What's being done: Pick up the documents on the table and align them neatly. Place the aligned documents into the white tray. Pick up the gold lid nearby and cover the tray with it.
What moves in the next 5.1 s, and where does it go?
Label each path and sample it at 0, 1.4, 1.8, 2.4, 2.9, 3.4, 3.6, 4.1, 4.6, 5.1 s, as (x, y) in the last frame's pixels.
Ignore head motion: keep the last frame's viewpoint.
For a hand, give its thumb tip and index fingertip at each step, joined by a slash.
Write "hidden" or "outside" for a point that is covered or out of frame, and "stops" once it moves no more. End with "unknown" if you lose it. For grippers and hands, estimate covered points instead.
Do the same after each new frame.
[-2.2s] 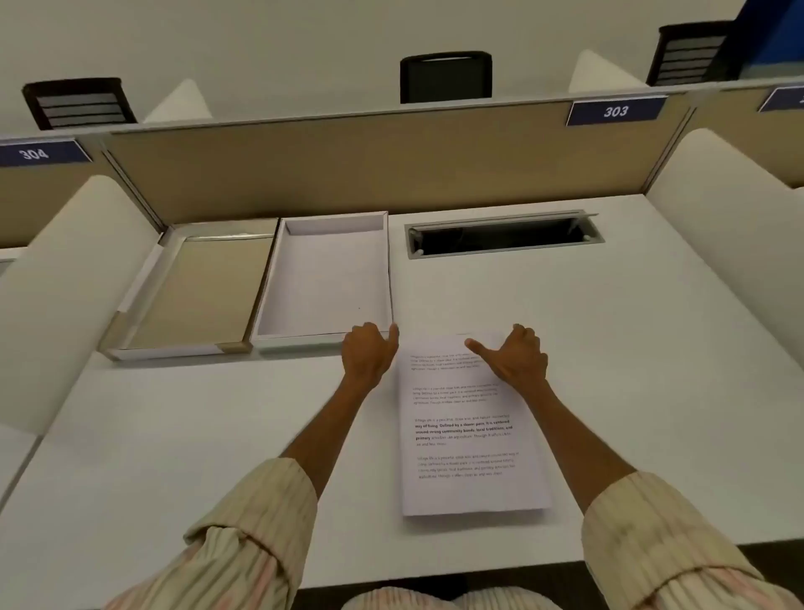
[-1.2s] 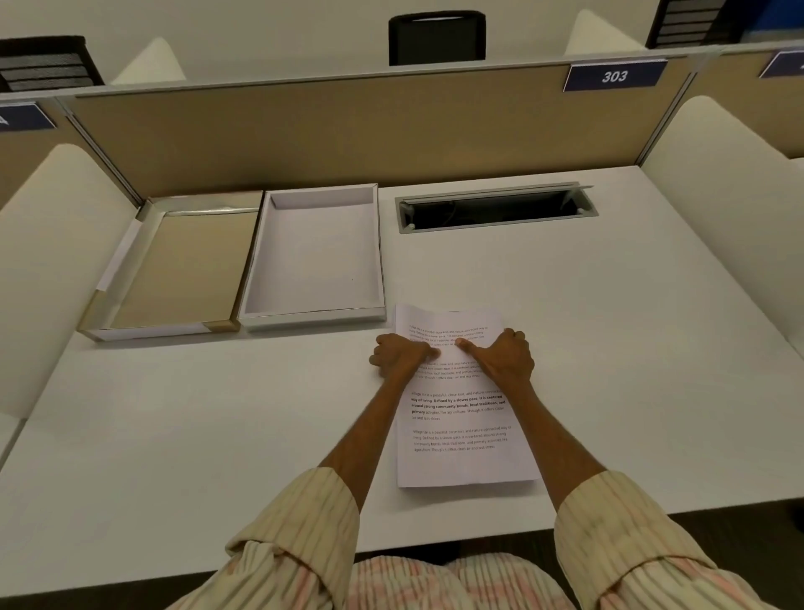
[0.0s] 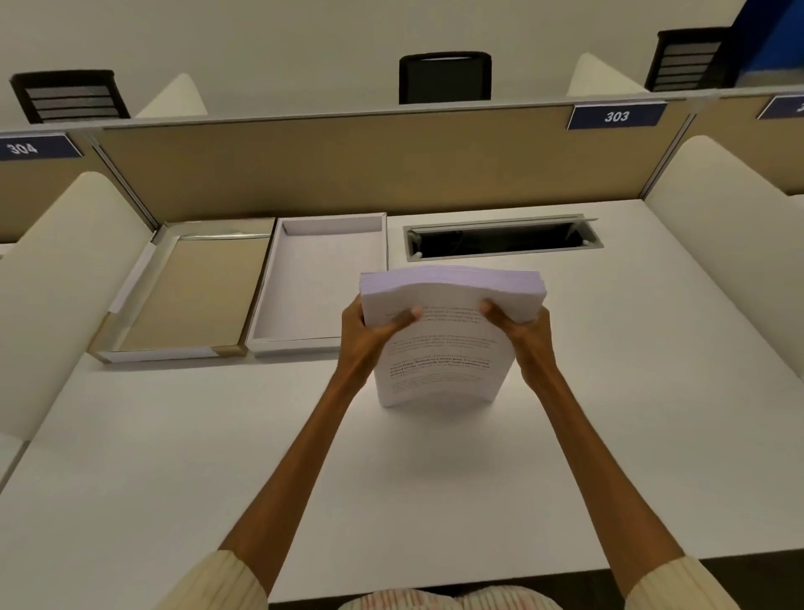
stack of printed documents: (445, 351) (442, 363) (406, 304) (324, 252) (328, 268) (326, 274) stops
left hand: (418, 301)/(403, 292) (414, 371)/(394, 344) (385, 315)/(364, 303) (308, 252)/(290, 258) (315, 272)/(295, 276) (302, 280)/(287, 293) (301, 296)/(287, 303) (253, 271)/(251, 276) (158, 322)/(116, 330) (163, 343)/(130, 365)
right hand: (482, 299)/(489, 288) (462, 367)/(472, 344) (430, 301)/(442, 306) (351, 245)/(360, 251) (351, 262)/(363, 270) (355, 272)/(369, 275) (357, 278)/(368, 276) (328, 256)/(338, 250) (223, 290)/(239, 266) (210, 356)/(212, 335)

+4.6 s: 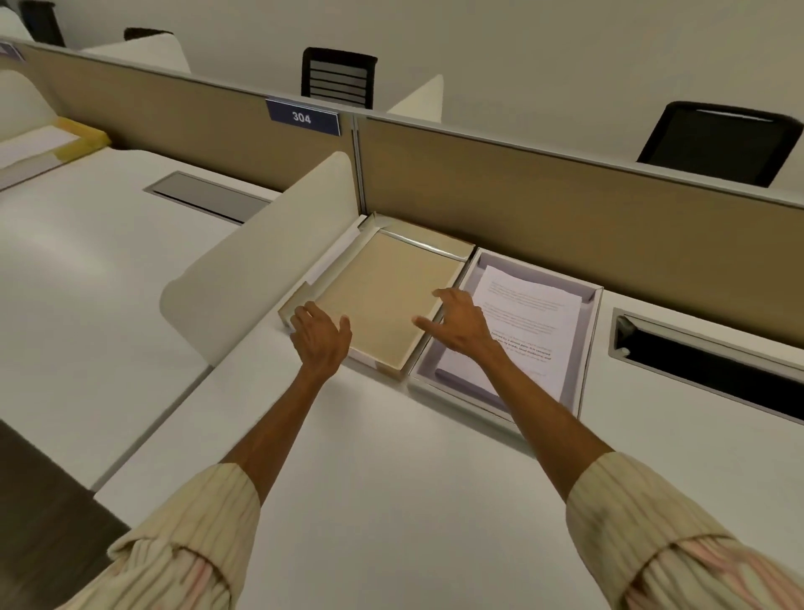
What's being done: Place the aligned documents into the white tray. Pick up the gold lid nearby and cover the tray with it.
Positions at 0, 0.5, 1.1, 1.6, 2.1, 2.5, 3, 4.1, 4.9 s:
gold box lid: (381, 291) (381, 290) (377, 275) (401, 261) (462, 275) (485, 274) (510, 316) (512, 344) (512, 351)
left hand: (345, 319)/(310, 310) (337, 336)/(304, 341) (346, 331)/(323, 314) (386, 327)/(349, 294) (426, 319)/(423, 312) (421, 337)/(416, 353) (440, 343)/(422, 350) (449, 376)/(418, 383) (452, 380)/(423, 354)
right hand: (414, 317)/(434, 294) (371, 370)/(379, 346) (372, 368)/(383, 341) (395, 255)/(398, 258) (445, 255)/(488, 244) (519, 268)/(541, 263) (590, 334)/(582, 348) (566, 390)/(592, 411) (571, 408)/(576, 442)

